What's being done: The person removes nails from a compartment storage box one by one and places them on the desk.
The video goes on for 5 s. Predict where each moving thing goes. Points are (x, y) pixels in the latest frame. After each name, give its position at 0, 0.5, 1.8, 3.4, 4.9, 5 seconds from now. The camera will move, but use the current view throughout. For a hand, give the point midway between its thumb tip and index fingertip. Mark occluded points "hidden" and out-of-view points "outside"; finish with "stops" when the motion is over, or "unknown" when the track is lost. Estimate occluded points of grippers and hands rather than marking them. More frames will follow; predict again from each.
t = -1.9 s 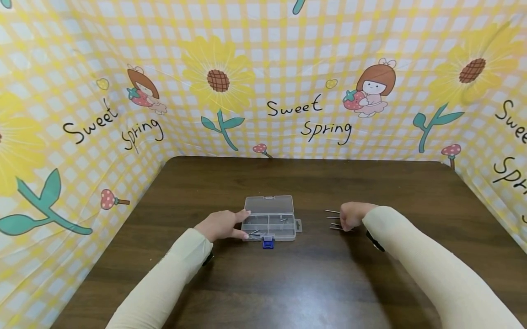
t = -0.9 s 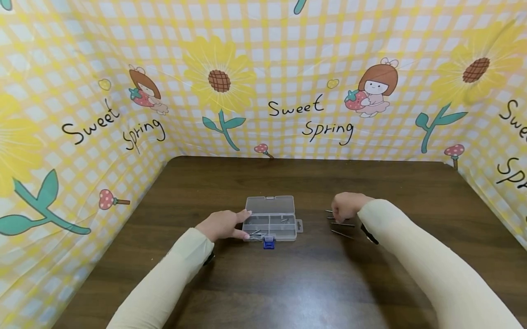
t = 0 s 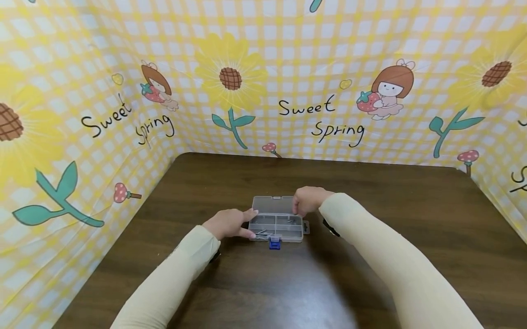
small silver nail: hidden hidden (286, 219) (327, 216) hidden hidden
right hand: (289, 214) (283, 219) (282, 219) (321, 216) unknown

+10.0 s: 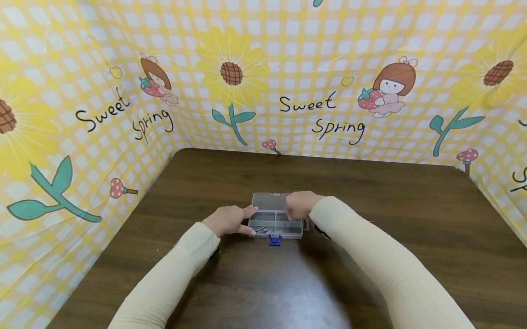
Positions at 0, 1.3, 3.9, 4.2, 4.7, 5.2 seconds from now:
small silver nail: (288, 217) (301, 213) (369, 224) stops
right hand: (283, 217) (296, 216) (362, 226) stops

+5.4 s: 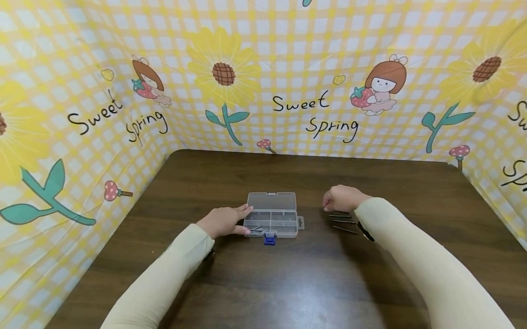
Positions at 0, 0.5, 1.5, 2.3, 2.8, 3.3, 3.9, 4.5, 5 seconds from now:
small silver nail: hidden hidden hidden (279, 217) (277, 216) (280, 215) (293, 212) (322, 214) (345, 220)
right hand: (315, 209) (281, 211) (275, 218) (275, 217) (277, 214) (277, 213) (286, 213) (318, 213) unknown

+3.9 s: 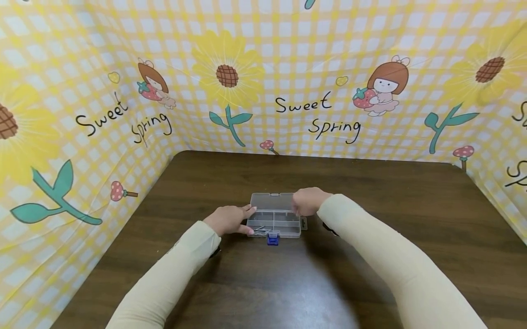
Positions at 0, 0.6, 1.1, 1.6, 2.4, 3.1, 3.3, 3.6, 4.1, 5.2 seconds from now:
small silver nail: (296, 213) (326, 215) (348, 221) (372, 227) stops
right hand: (289, 214) (321, 213) unknown

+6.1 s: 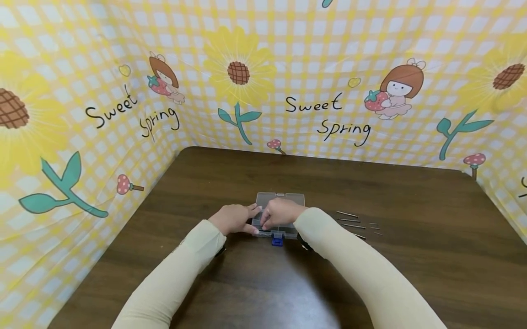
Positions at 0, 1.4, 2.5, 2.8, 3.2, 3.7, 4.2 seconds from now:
small silver nail: hidden (263, 225) (285, 215) (294, 215) (304, 217) (312, 219) (323, 219)
right hand: (254, 228) (256, 227) (278, 215) (285, 214) (295, 216) (303, 218) (315, 219)

